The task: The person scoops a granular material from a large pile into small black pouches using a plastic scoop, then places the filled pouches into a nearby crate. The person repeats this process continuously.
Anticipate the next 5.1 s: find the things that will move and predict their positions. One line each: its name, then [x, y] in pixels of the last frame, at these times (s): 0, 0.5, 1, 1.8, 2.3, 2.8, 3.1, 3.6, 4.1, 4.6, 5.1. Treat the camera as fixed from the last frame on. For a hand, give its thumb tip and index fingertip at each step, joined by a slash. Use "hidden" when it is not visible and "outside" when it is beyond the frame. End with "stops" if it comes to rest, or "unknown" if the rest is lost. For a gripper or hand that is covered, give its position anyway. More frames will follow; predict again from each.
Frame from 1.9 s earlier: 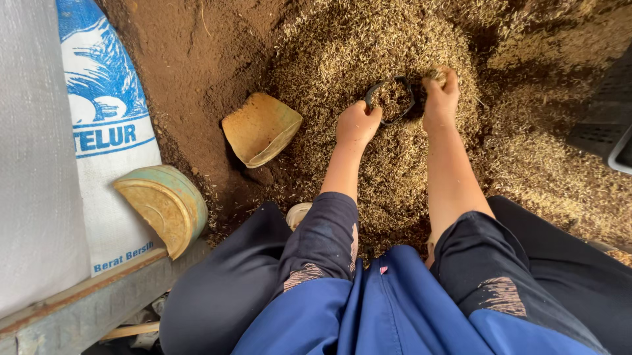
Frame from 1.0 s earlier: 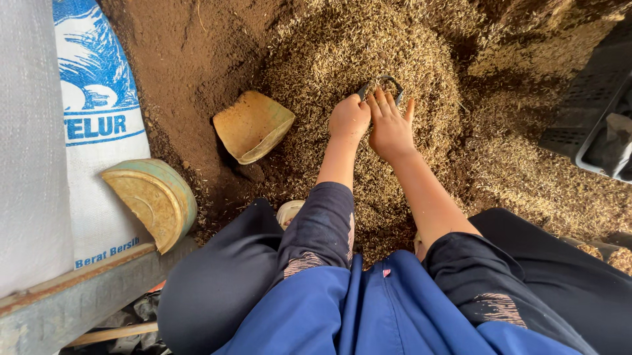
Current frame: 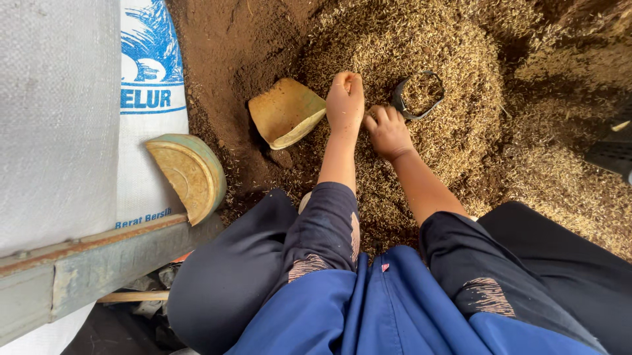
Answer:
left hand: [357, 74]/[355, 76] [392, 89]/[389, 104] [404, 108]/[400, 115] [414, 110]/[410, 129] [408, 106]/[402, 114] [404, 109]/[396, 120] [420, 81]/[408, 81] [417, 85]/[410, 86] [414, 93]/[401, 79] [412, 103]/[394, 86] [406, 104]/[400, 114]
right hand: [374, 128]/[367, 117] [424, 83]/[420, 79] [425, 126]/[416, 92] [416, 136]/[421, 127] [445, 81]/[441, 71] [424, 127]/[417, 96] [442, 83]/[446, 87] [428, 85]/[443, 86] [421, 97]/[441, 94] [428, 101]/[439, 102] [452, 98]/[453, 92]

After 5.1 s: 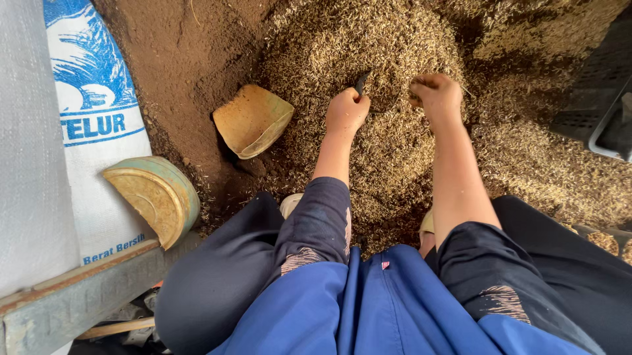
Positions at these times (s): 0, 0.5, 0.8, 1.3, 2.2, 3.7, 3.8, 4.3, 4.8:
small black plastic pouch: [379, 91] [375, 94] [372, 98] [375, 89] [421, 78] [595, 204] [596, 199] [616, 200] [608, 199]
left hand: [367, 98]/[363, 109] [362, 96]/[361, 104] [362, 99]/[359, 111] [370, 76]/[367, 76] [390, 47]/[390, 48] [516, 136]/[507, 138] [516, 135]/[506, 137] [516, 135]/[504, 137] [515, 144]/[504, 144]
right hand: [412, 87]/[412, 80] [378, 121]/[373, 88] [382, 124]/[373, 91] [370, 107]/[379, 75] [419, 103]/[426, 48] [574, 206]/[623, 195] [575, 204]/[626, 194] [616, 210]/outside [587, 196]/[630, 181]

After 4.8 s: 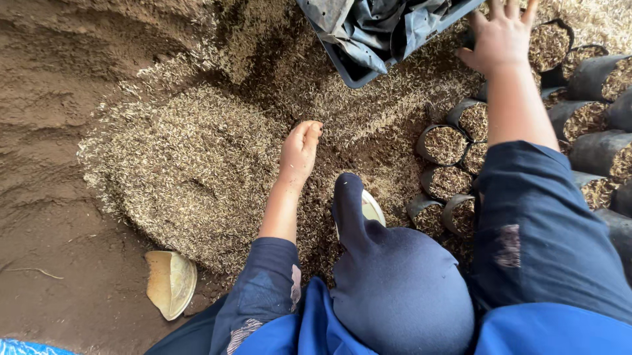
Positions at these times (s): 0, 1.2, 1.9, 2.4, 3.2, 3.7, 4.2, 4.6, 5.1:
small black plastic pouch: hidden hidden [183, 235] [216, 241] [229, 211] [230, 188] [220, 208] [229, 187] [218, 200]
left hand: [317, 126]/[321, 124] [252, 160]/[257, 147] [182, 255]/[174, 244] [192, 245]/[208, 237] [224, 230]/[227, 224] [220, 214]/[220, 205] [221, 227]/[228, 223] [226, 207]/[233, 203] [220, 204]/[224, 201]

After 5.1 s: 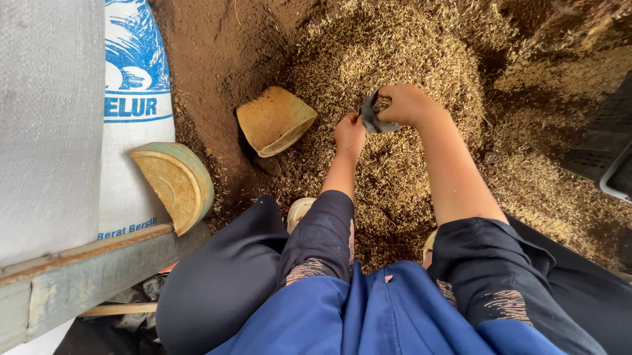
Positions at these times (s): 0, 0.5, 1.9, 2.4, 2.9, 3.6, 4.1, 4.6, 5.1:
small black plastic pouch: [379, 112] [398, 114] [404, 110] [383, 99] [398, 93] [401, 104] [402, 98] [415, 99] [412, 97]
left hand: [359, 113]/[358, 113] [397, 107]/[373, 89] [390, 116]/[382, 102] [364, 89]/[367, 88] [380, 90]/[376, 85] [388, 86]/[384, 82] [389, 98]/[376, 95] [407, 98]/[405, 102] [401, 99]/[398, 104]
right hand: [382, 116]/[378, 103] [431, 76]/[420, 64] [412, 109]/[417, 100] [414, 87]/[414, 69] [420, 104]/[424, 89] [410, 105]/[422, 102] [429, 92]/[422, 85] [426, 131]/[409, 113] [400, 125]/[405, 116]

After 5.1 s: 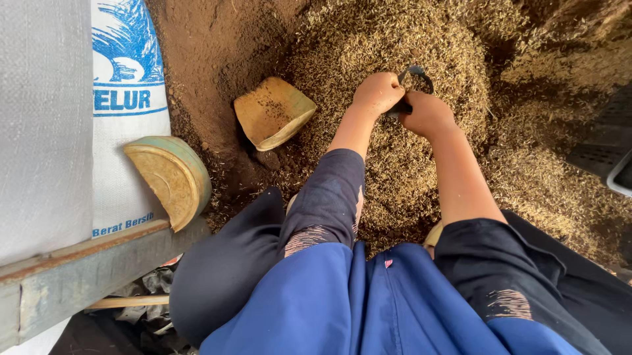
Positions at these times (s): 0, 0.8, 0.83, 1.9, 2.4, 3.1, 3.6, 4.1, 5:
small black plastic pouch: [412, 89] [413, 96] [413, 93] [406, 95] [404, 93] [401, 90] [401, 84] [403, 94] [398, 94]
left hand: [401, 91]/[397, 95] [399, 84]/[395, 77] [399, 85]/[394, 81] [389, 84]/[390, 85] [398, 68]/[391, 70] [397, 102]/[388, 121] [393, 104]/[387, 111] [394, 110]/[386, 120] [396, 107]/[389, 115]
right hand: [399, 118]/[405, 108] [420, 103]/[431, 100] [423, 102]/[432, 95] [403, 117]/[398, 100] [434, 98]/[434, 84] [430, 79]/[430, 69] [405, 97]/[391, 91] [430, 49]/[431, 29] [412, 81]/[412, 72]

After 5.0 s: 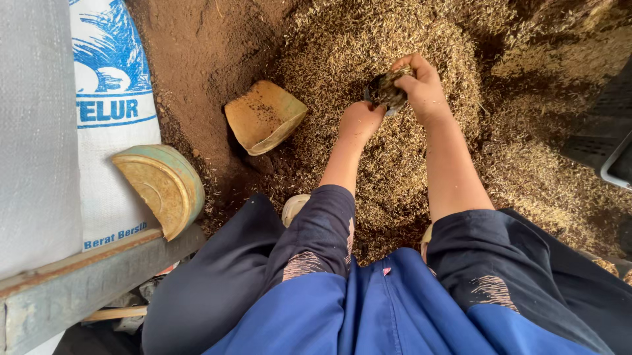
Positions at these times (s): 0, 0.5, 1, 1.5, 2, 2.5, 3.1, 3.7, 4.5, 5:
left hand: [383, 107]/[377, 115] [383, 110]/[378, 122] [386, 108]/[386, 127] [399, 108]/[398, 125] [373, 102]/[367, 108] [373, 108]/[368, 115] [380, 100]/[375, 115] [375, 92]/[364, 98] [380, 84]/[377, 79] [387, 86]/[377, 77]
right hand: [396, 81]/[395, 72] [404, 119]/[380, 88] [415, 100]/[391, 85] [414, 109]/[415, 97] [407, 90]/[395, 74] [392, 131]/[381, 94] [397, 125]/[412, 101] [404, 89]/[397, 77] [394, 88]/[404, 75] [397, 86]/[407, 75]

